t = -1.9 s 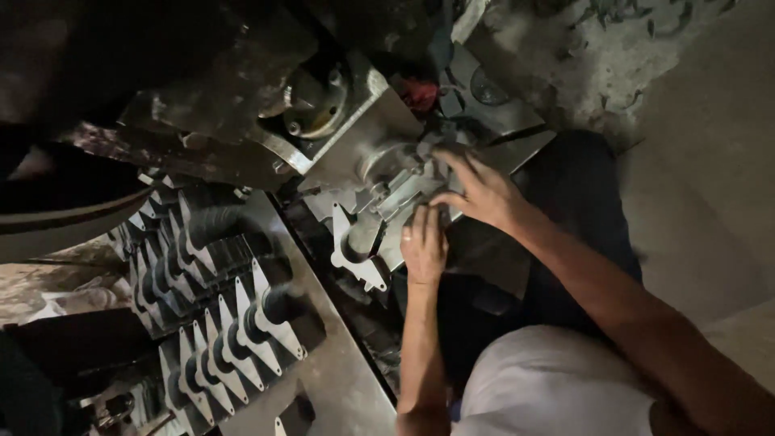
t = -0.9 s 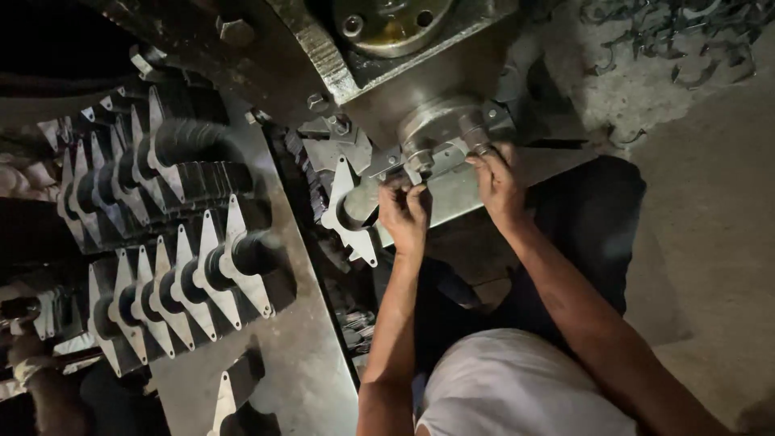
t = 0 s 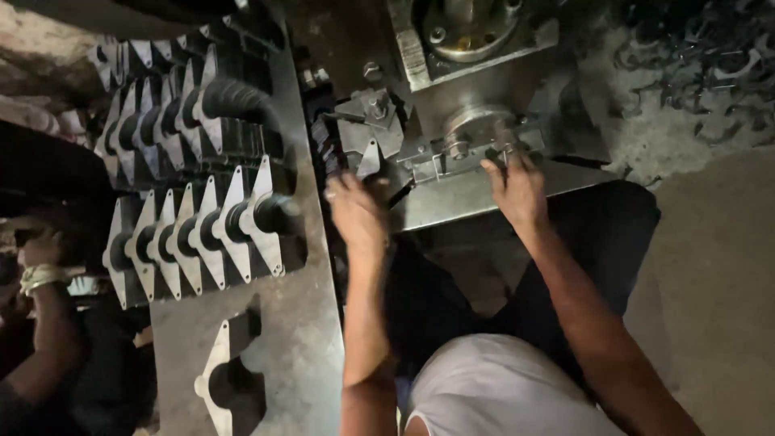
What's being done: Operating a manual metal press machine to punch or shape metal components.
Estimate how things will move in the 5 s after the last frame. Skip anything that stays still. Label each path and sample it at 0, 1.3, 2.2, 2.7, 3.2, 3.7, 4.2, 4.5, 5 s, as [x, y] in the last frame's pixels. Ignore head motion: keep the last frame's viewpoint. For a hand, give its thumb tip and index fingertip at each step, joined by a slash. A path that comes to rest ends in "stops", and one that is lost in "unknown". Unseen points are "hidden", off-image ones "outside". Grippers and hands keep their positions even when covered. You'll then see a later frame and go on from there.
flat metal bracket with semicircular notch: [366, 170] [419, 171] [418, 168] [480, 145] [487, 129] [504, 133] [463, 146] [466, 155] [480, 160]
left hand: [373, 182]/[357, 182] [429, 198]/[425, 206] [401, 171]/[405, 165] [431, 188]/[441, 177] [440, 193]/[443, 188] [470, 173]/[486, 147] [438, 190]/[419, 171] [430, 183]/[424, 179] [430, 185]/[426, 181]
right hand: [488, 159]/[505, 154] [461, 193]/[454, 212] [481, 161]/[457, 149] [462, 187]/[449, 184] [459, 186]/[446, 173] [498, 173]/[508, 153] [491, 179]/[488, 159] [501, 166]/[494, 156] [501, 169]/[514, 155]

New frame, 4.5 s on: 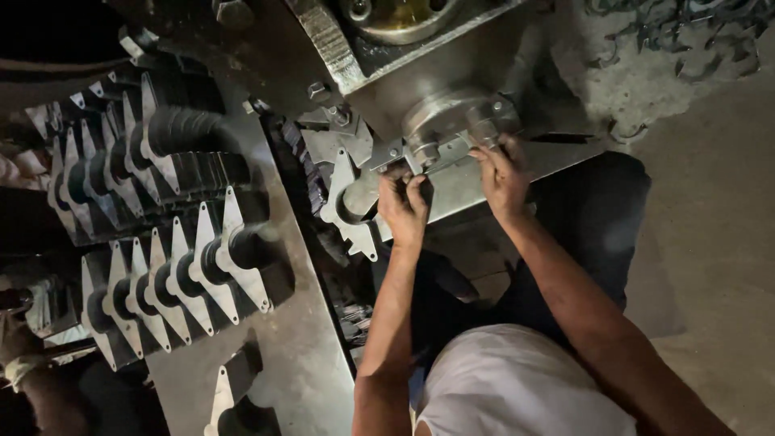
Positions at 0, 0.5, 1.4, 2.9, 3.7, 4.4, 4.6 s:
flat metal bracket with semicircular notch: [443, 148] [462, 150] hidden hidden hidden hidden hidden
flat metal bracket with semicircular notch: [333, 211] [333, 211] [415, 207] [415, 182] [485, 123] [474, 133] [453, 147]
left hand: [414, 177]/[407, 174] [415, 178]/[410, 175] [406, 182]/[402, 197] [410, 173]/[412, 172] [428, 183]/[431, 179] [464, 162]/[469, 141] [438, 173]/[426, 165]
right hand: [484, 151]/[476, 142] [486, 154]/[498, 138] [436, 204]/[428, 212] [467, 183]/[449, 184] [459, 180]/[445, 175] [479, 163]/[488, 141] [474, 165]/[485, 139]

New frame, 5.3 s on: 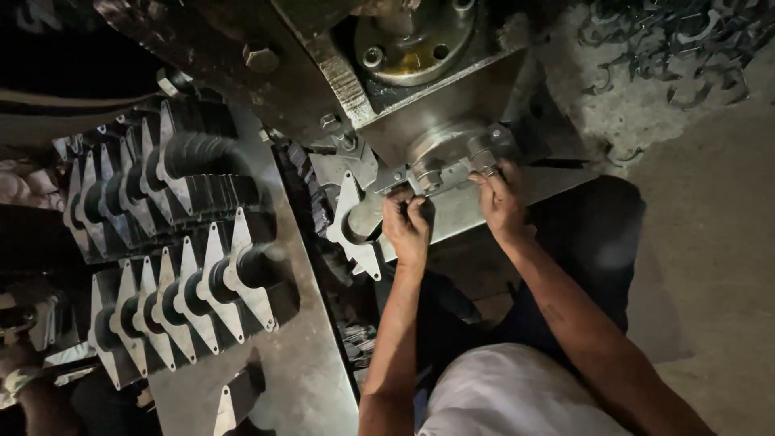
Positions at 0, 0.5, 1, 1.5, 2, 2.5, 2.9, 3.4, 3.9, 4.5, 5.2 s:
flat metal bracket with semicircular notch: [337, 231] [337, 231] [327, 223] [415, 202] [412, 189] [429, 189] [412, 221] [463, 154] [464, 153] [454, 138] [433, 164]
left hand: [413, 198]/[410, 198] [405, 198]/[397, 198] [323, 224]/[321, 236] [413, 197]/[420, 212] [421, 217]/[424, 227] [425, 208]/[410, 190] [398, 214]/[397, 216] [428, 217]/[431, 210] [431, 217]/[431, 212] [437, 173]/[434, 159] [404, 189]/[396, 186]
right hand: [477, 175]/[478, 172] [474, 173]/[479, 158] [548, 132]/[545, 134] [447, 216]/[437, 229] [446, 202]/[441, 221] [469, 193]/[445, 207] [466, 207]/[434, 206] [450, 199]/[439, 197] [444, 201]/[435, 194] [453, 177]/[463, 154] [464, 166]/[463, 162]

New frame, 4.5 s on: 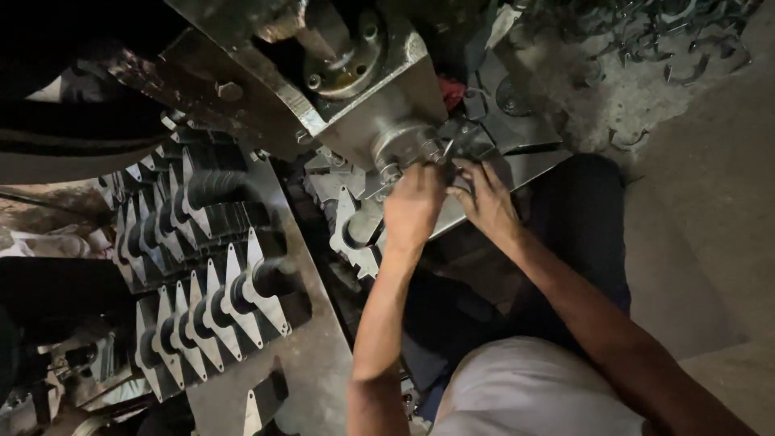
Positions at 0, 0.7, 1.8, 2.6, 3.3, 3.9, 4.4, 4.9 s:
flat metal bracket with semicircular notch: [447, 153] [431, 180] [469, 131] hidden hidden hidden hidden hidden
flat metal bracket with semicircular notch: [341, 240] [341, 240] [325, 241] [396, 220] [383, 232] [410, 214] [450, 167] [452, 165]
left hand: [437, 188]/[432, 175] [409, 208]/[400, 206] [317, 234]/[325, 245] [395, 226]/[409, 237] [423, 243]/[400, 235] [416, 227]/[417, 219] [426, 231]/[426, 221] [432, 236]/[429, 222]
right hand: [453, 189]/[459, 165] [462, 176]/[460, 173] [508, 118]/[516, 115] [440, 221]/[440, 240] [462, 205]/[433, 247] [445, 238]/[436, 245] [449, 216]/[435, 215] [436, 208]/[436, 180]

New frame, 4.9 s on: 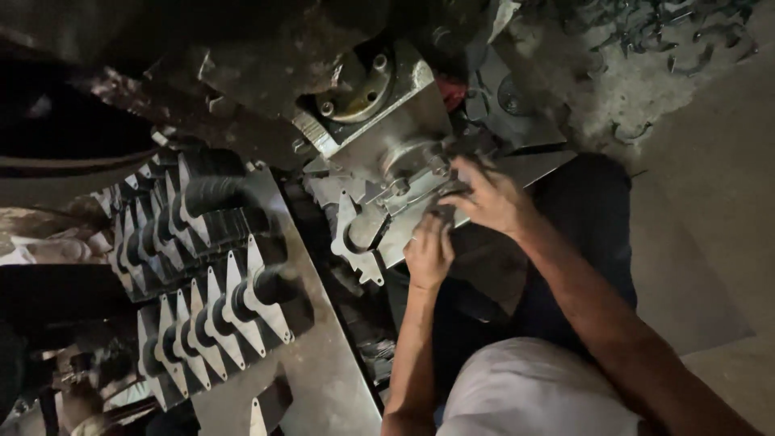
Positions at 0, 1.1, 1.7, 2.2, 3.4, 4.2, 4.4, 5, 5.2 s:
flat metal bracket with semicircular notch: [463, 157] [441, 182] [444, 184] [456, 159] hidden hidden hidden hidden hidden
flat metal bracket with semicircular notch: [343, 245] [343, 245] [343, 245] [346, 241] [404, 211] [405, 212] [418, 205] [450, 169] [449, 162]
left hand: [442, 229]/[439, 216] [416, 220]/[409, 218] [417, 212]/[413, 216] [344, 250]/[337, 261] [409, 226]/[410, 236] [425, 224]/[401, 215] [415, 217]/[405, 200] [424, 226]/[424, 219] [426, 224]/[426, 219]
right hand: [446, 201]/[445, 173] [473, 182]/[466, 175] [465, 178]/[468, 171] [471, 171]/[476, 162] [443, 218]/[442, 229] [462, 190]/[441, 217] [457, 187]/[447, 192] [443, 210]/[433, 208] [449, 207]/[434, 208]

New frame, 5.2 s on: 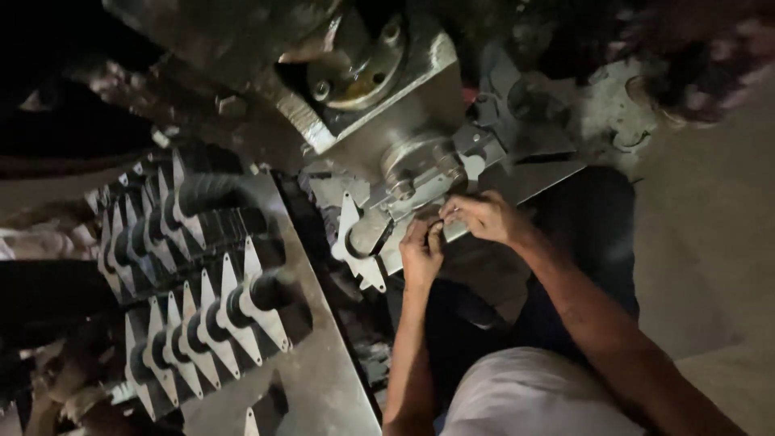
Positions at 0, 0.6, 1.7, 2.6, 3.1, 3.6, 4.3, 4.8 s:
flat metal bracket with semicircular notch: [466, 162] [461, 170] [436, 186] [438, 167] [477, 152] hidden hidden hidden
flat metal bracket with semicircular notch: [344, 248] [344, 248] [344, 248] [351, 233] [342, 249] [402, 236] [383, 219] [380, 220]
left hand: [437, 225]/[437, 219] [440, 230]/[438, 218] [409, 219]/[405, 220] [350, 243]/[345, 251] [333, 247]/[339, 253] [380, 226]/[384, 238] [397, 238]/[401, 237] [411, 245]/[405, 243]
right hand: [462, 208]/[447, 209] [447, 204]/[458, 159] [463, 186]/[463, 179] [450, 178]/[459, 156] [471, 164]/[475, 180] [427, 243]/[423, 267] [429, 224]/[427, 238] [424, 214]/[423, 237]

